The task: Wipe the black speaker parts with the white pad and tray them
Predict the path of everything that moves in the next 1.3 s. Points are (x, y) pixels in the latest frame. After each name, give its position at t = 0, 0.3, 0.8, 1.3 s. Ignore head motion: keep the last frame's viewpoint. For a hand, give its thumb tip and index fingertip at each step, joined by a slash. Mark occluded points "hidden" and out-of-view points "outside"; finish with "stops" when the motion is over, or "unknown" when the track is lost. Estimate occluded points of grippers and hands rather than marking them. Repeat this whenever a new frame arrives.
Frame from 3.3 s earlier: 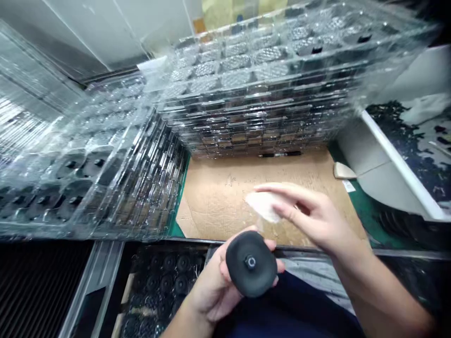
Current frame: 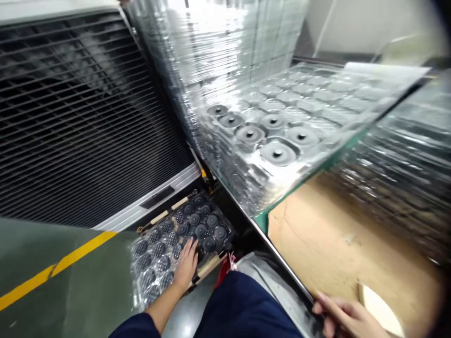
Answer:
left hand: (200, 253)/(199, 241) (236, 246)/(243, 233) (268, 243)/(279, 229) (294, 261)/(314, 250)
right hand: (315, 290)/(312, 313) (330, 319)/(317, 312) outside (442, 267)/outside

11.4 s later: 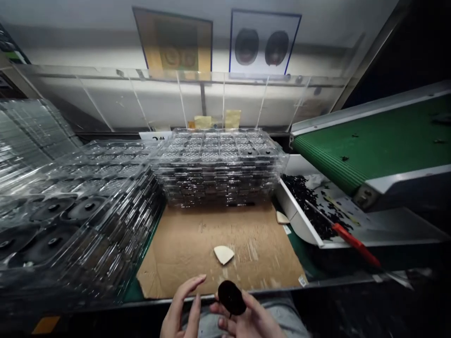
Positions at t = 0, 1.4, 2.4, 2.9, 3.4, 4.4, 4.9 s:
white wedge-shaped pad: (223, 254) (203, 257) (202, 255) (238, 239) (244, 227) (180, 273) (220, 256)
black speaker part: (231, 298) (174, 273) (200, 266) (220, 268) (242, 269) (187, 276) (191, 281)
left hand: (200, 301)/(205, 284) (158, 277)/(173, 262) (200, 272)/(200, 251) unknown
right hand: (244, 297)/(218, 299) (207, 264)/(203, 259) (205, 268)/(194, 259) (252, 265)/(238, 261) (251, 237)/(240, 232) (199, 287)/(185, 277) (226, 258)/(219, 248)

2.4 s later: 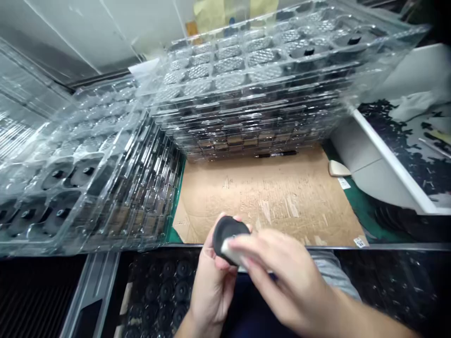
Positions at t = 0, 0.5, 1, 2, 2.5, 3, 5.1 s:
white wedge-shaped pad: (233, 251) (314, 234) (303, 193) (199, 276) (256, 222) (229, 236) (222, 226)
black speaker part: (230, 238) (259, 245) (297, 254) (214, 255) (220, 263) (249, 262) (235, 266)
right hand: (239, 253)/(221, 240) (336, 271)/(299, 256) (311, 205)/(290, 197) (233, 278)/(210, 263) (262, 222)/(252, 209) (269, 257)/(239, 248) (249, 232)/(224, 226)

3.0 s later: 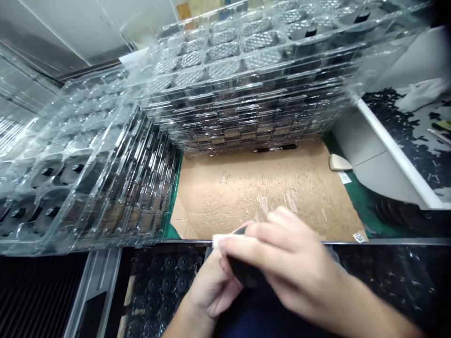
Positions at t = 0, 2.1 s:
white wedge-shaped pad: (221, 241) (220, 225)
black speaker part: (246, 263) (230, 269)
left hand: (231, 260)/(251, 227) (214, 278)/(242, 239)
right hand: (265, 261)/(234, 252) (245, 234)/(219, 227)

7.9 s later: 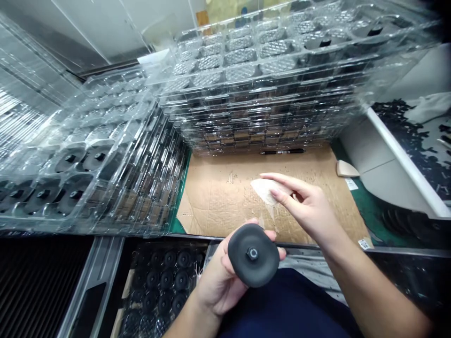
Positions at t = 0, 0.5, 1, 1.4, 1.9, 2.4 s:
white wedge-shaped pad: (267, 190) (260, 202) stops
black speaker part: (253, 255) (237, 235) (235, 240) (233, 271) (253, 268) (257, 262)
left hand: (240, 258)/(257, 220) (221, 236)/(233, 203) (249, 261)/(204, 212) (252, 313)/(220, 215) (272, 312)/(236, 214) (255, 255)/(238, 261)
right hand: (271, 191)/(260, 179) (271, 206)/(261, 196) (253, 236)/(244, 220) (248, 292)/(246, 281) (267, 278)/(267, 272) (286, 194)/(280, 195)

